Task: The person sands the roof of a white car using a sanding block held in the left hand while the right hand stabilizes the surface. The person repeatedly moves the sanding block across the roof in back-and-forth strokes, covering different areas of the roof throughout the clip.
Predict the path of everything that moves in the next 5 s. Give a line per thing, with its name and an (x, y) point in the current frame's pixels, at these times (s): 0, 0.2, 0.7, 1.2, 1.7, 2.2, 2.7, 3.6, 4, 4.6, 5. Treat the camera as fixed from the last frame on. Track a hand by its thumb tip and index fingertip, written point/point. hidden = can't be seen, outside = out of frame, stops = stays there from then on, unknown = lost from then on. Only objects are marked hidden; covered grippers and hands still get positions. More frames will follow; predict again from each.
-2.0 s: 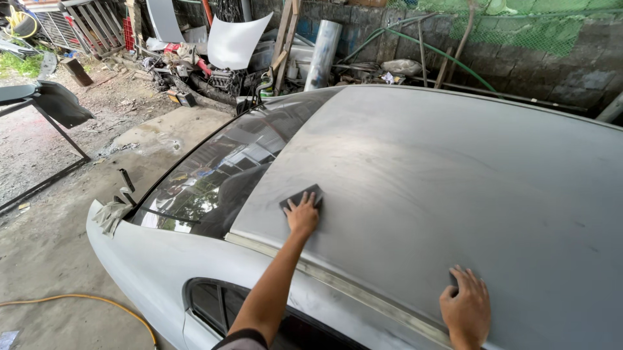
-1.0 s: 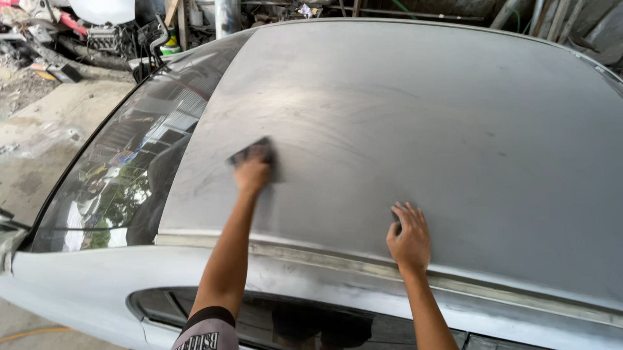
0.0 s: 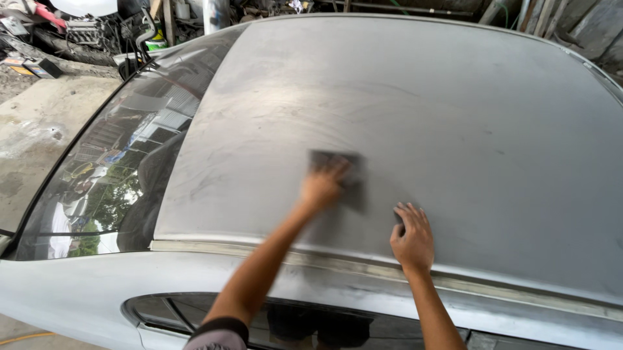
dark gray sanding pad: (336, 171) (249, 153) (254, 143) (269, 141) (295, 135) (342, 150) (335, 184) (311, 197) (227, 183) (282, 169) (272, 142)
left hand: (339, 186)/(343, 167) (273, 159)/(267, 137) (278, 147)/(272, 127) (294, 152)/(294, 133) (311, 145)/(312, 127) (348, 163)/(355, 147) (337, 201)/(343, 181) (321, 217)/(323, 198) (256, 193)/(257, 170) (301, 187)/(306, 166) (301, 154)/(302, 141)
right hand: (402, 224)/(398, 210) (402, 224)/(400, 209) (402, 219)/(405, 203) (404, 223)/(406, 206) (406, 224)/(407, 207) (404, 224)/(405, 206) (401, 214)/(403, 199) (385, 197)/(391, 185) (389, 196)/(393, 186) (404, 205)/(408, 190) (413, 209)/(415, 194)

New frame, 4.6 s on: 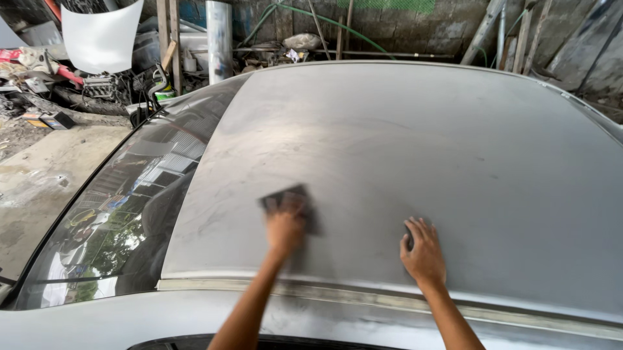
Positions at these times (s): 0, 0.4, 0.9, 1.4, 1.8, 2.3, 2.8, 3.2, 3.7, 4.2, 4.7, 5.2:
dark gray sanding pad: (285, 205) (275, 180) (264, 173) (285, 164) (381, 204) (377, 232) (342, 234) (303, 225) (247, 223) (310, 212) (298, 202) (328, 192)
left hand: (304, 222)/(308, 202) (303, 191)/(303, 178) (290, 181)/(289, 165) (300, 174)/(301, 158) (376, 212)/(384, 200) (368, 242)/(378, 224) (343, 247)/(346, 226) (318, 241)/(315, 216) (276, 220)/(263, 201) (329, 225)/(328, 201) (320, 211)/(316, 191) (346, 203)/(345, 186)
right hand: (406, 236)/(409, 221) (415, 239)/(415, 224) (415, 241)/(415, 226) (411, 241)/(412, 226) (409, 242)/(411, 226) (415, 235)/(418, 221) (417, 229)/(414, 216) (444, 252)/(444, 234) (446, 258)/(445, 241) (450, 261)/(449, 244) (453, 266)/(451, 249) (453, 268)/(452, 250)

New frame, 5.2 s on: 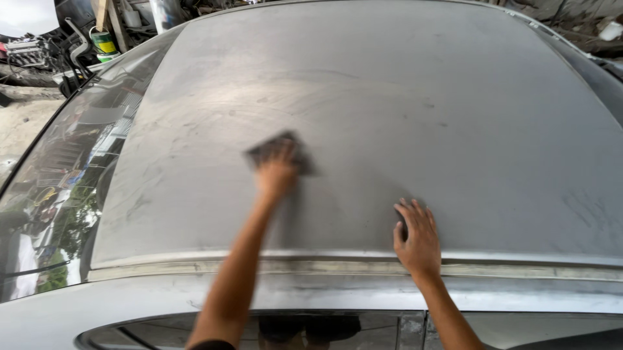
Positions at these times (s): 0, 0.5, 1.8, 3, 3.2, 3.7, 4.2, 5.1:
dark gray sanding pad: (275, 155) (311, 144) (214, 147) (259, 206) (200, 206) (222, 214) (230, 216) (252, 213)
left hand: (295, 165)/(294, 146) (324, 160)/(326, 139) (245, 143)/(239, 129) (264, 220)/(268, 197) (217, 219)/(219, 197) (239, 232)/(240, 208) (244, 230)/(247, 208) (254, 227)/(259, 206)
right hand: (399, 223)/(399, 205) (400, 224)/(399, 207) (403, 223)/(402, 205) (316, 221)/(312, 200) (321, 222)/(317, 201) (328, 224)/(322, 206) stops

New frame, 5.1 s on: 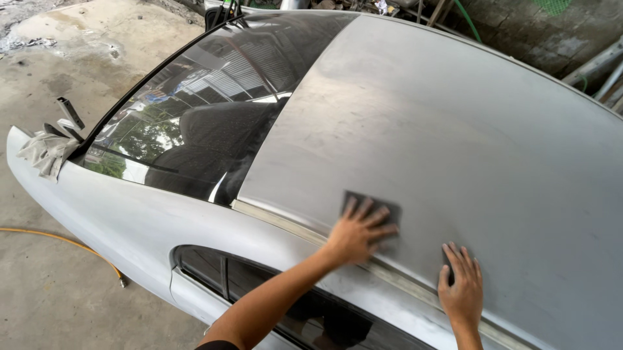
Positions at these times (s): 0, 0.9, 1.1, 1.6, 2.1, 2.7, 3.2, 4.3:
dark gray sanding pad: (370, 215) (316, 167) (388, 211) (400, 209) (336, 209) (321, 207) (333, 176) (282, 136)
left hand: (366, 228)/(380, 211) (338, 183)/(344, 164) (384, 226)/(394, 207) (404, 226)/(423, 203) (351, 233)/(356, 204) (339, 222)/(334, 197) (344, 192)/(352, 168) (312, 142)/(309, 123)

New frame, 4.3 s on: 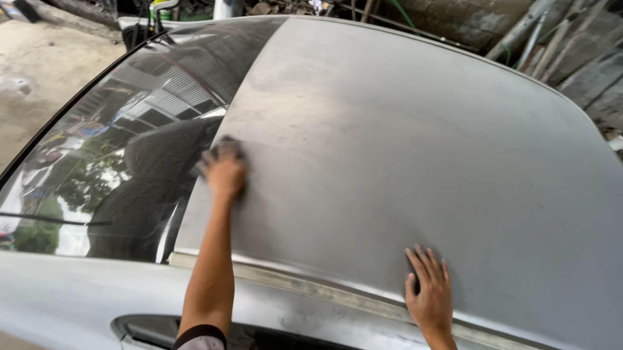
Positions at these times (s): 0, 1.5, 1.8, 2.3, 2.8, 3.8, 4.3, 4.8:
dark gray sanding pad: (221, 160) (284, 152) (292, 152) (263, 132) (270, 125) (240, 185) (252, 225) (219, 228)
left hand: (254, 161)/(248, 141) (302, 159)/(288, 139) (315, 168)/(304, 146) (290, 132)/(270, 117) (296, 126)/(279, 111) (271, 189)/(250, 169) (267, 224)/(250, 200) (235, 226)/(214, 206)
right hand: (412, 274)/(411, 250) (417, 284)/(414, 258) (417, 286)/(416, 260) (418, 284)/(418, 264) (420, 286)/(421, 265) (411, 268)/(410, 243) (403, 261)/(403, 239) (396, 255)/(396, 233)

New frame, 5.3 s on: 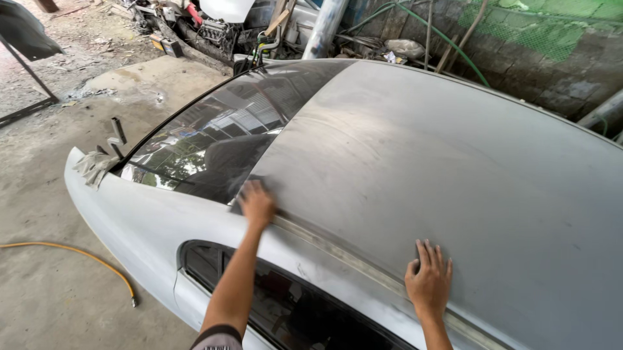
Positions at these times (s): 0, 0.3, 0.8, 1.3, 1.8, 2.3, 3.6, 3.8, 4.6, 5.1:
dark gray sanding pad: (250, 196) (306, 222) (290, 208) (267, 190) (266, 182) (271, 182) (307, 186) (281, 173) (302, 161) (305, 154)
left hand: (277, 194)/(263, 182) (313, 223)/(303, 203) (300, 211)/(291, 193) (289, 196)/(280, 181) (292, 185)/(280, 170) (292, 181)/(280, 168) (321, 194)/(313, 177) (300, 176)/(290, 161) (321, 166)/(311, 153) (325, 160)/(314, 148)
right hand: (417, 261)/(421, 241) (418, 264)/(421, 244) (420, 268)/(423, 248) (421, 269)/(425, 249) (422, 273)/(426, 252) (424, 275)/(427, 254) (425, 276)/(429, 254) (426, 278)/(429, 256) (432, 291)/(434, 267) (435, 293)/(437, 270)

